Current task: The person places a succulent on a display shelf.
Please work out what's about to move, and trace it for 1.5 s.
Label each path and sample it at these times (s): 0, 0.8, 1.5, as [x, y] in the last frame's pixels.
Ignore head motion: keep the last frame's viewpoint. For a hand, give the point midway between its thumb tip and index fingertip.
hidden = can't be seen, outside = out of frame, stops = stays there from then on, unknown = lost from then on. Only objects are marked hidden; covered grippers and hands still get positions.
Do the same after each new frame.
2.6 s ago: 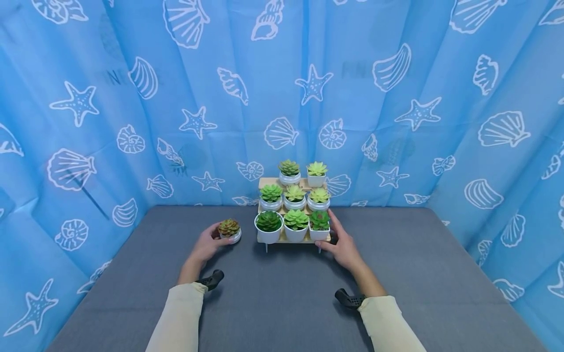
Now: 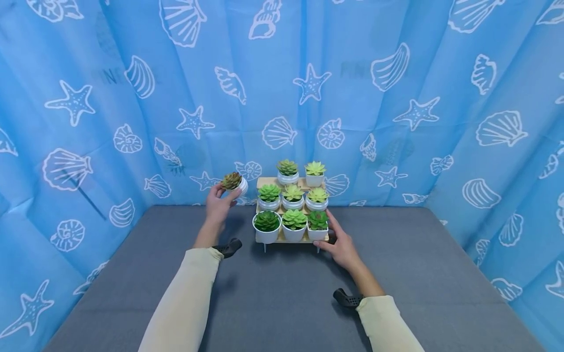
reddish-green succulent in a white pot: [234, 184] [251, 176] [258, 172]
left hand: [239, 185] [254, 177] [259, 175]

